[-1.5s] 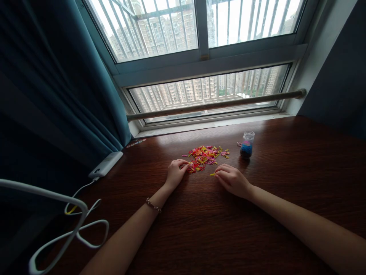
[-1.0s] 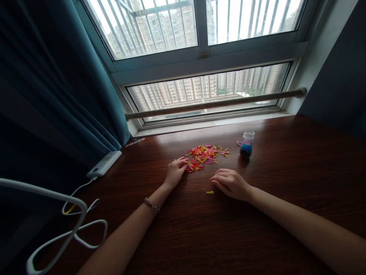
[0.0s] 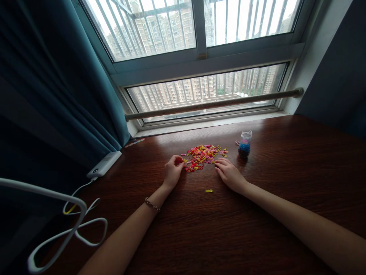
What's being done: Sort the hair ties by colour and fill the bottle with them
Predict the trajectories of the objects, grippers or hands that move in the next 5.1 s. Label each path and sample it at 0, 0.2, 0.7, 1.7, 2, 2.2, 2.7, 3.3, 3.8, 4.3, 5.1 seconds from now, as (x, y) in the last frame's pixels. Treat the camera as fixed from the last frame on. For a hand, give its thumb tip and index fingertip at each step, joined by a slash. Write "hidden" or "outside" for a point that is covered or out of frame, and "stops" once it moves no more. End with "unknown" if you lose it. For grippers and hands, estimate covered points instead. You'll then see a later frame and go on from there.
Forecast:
yellow hair tie: (185, 160) (185, 160) (207, 188) hidden hidden hidden hidden hidden hidden hidden hidden
left hand: (184, 162)/(183, 160) (185, 162)/(183, 158) (190, 165)/(191, 165) (177, 164)/(175, 166) (190, 168)/(189, 169) (204, 186)/(204, 189) (189, 167)/(190, 168) (189, 168)/(189, 169) (186, 165)/(186, 166) (184, 164)/(184, 161) (190, 169)/(190, 170)
right hand: (217, 168)/(212, 165) (218, 166)/(213, 168) (217, 170)/(213, 173) (212, 183)/(208, 188) (224, 159)/(220, 154) (224, 159)/(223, 153) (226, 158)/(223, 155) (229, 154)/(223, 152) (227, 156)/(222, 156) (222, 162)/(220, 168) (217, 159)/(222, 149)

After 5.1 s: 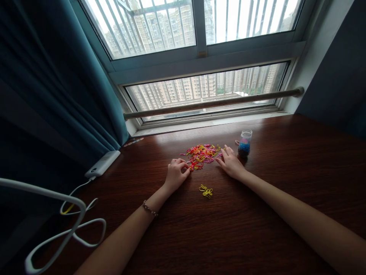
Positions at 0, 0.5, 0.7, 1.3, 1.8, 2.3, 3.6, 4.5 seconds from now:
left hand: (189, 168)/(189, 170) (189, 167)/(189, 164) (197, 177)/(197, 177) (192, 171)/(193, 163) (186, 169)/(189, 164) (187, 168)/(188, 168) (198, 180)/(201, 179) (192, 170)/(193, 172)
right hand: (217, 158)/(221, 149) (219, 154)/(219, 150) (217, 155)/(214, 159) (199, 183)/(192, 171) (201, 176)/(197, 169) (203, 176)/(196, 170) (206, 172)/(204, 177) (204, 168)/(200, 163)

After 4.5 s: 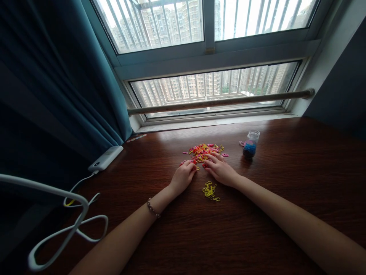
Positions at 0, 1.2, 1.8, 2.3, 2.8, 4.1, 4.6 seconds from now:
yellow hair tie: (197, 169) (196, 169) (204, 177) hidden hidden hidden hidden
yellow hair tie: hidden hidden hidden hidden (219, 158) (212, 171) hidden
left hand: (195, 169)/(196, 172) (194, 169)/(196, 170) (201, 176)/(203, 176) (189, 163)/(190, 163) (187, 162)/(189, 162) (196, 171)/(201, 165) (195, 171)/(201, 165)
right hand: (207, 168)/(203, 163) (207, 166)/(203, 160) (215, 160)/(213, 158) (207, 182)/(206, 185) (220, 156)/(218, 164) (216, 164)/(214, 174) (214, 163)/(213, 175)

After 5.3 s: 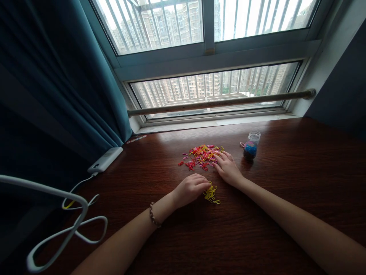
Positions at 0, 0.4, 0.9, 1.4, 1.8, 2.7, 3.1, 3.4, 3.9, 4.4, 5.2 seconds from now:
left hand: (206, 188)/(212, 188) (195, 167)/(199, 164) (191, 157)/(193, 154) (191, 157)/(193, 156) (206, 169)/(208, 169) (194, 158)/(197, 156) (191, 156)/(193, 155) (198, 164)/(199, 164) (208, 176)/(208, 178) (198, 162)/(200, 164) (198, 161)/(199, 163)
right hand: (213, 163)/(213, 155) (218, 158)/(214, 155) (212, 173)/(208, 177) (220, 151)/(218, 148) (221, 152)/(219, 150) (210, 167)/(208, 181) (222, 151)/(219, 154) (223, 152)/(219, 155) stops

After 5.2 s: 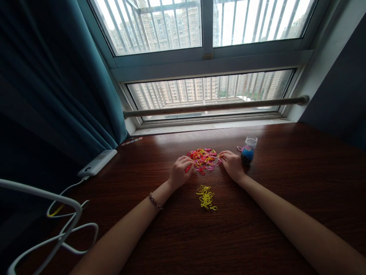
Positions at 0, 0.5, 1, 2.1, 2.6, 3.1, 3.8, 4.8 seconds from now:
left hand: (195, 165)/(196, 167) (195, 165)/(196, 166) (196, 167)/(198, 166) (198, 168)/(202, 168) (194, 166)/(198, 165) (194, 163)/(197, 162) (211, 190)/(213, 185) (192, 164)/(194, 164)
right hand: (222, 157)/(217, 159) (222, 156)/(217, 155) (205, 188)/(201, 189) (209, 163)/(203, 158) (216, 157)/(212, 157) (201, 187)/(200, 186) (213, 164)/(209, 165) (218, 160)/(214, 158)

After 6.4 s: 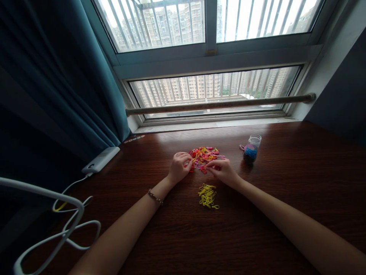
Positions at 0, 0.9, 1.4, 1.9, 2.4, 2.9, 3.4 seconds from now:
yellow hair tie: (193, 160) (206, 180) stops
right hand: (209, 169)/(206, 169) (213, 162)/(208, 159) (219, 156)/(215, 154) stops

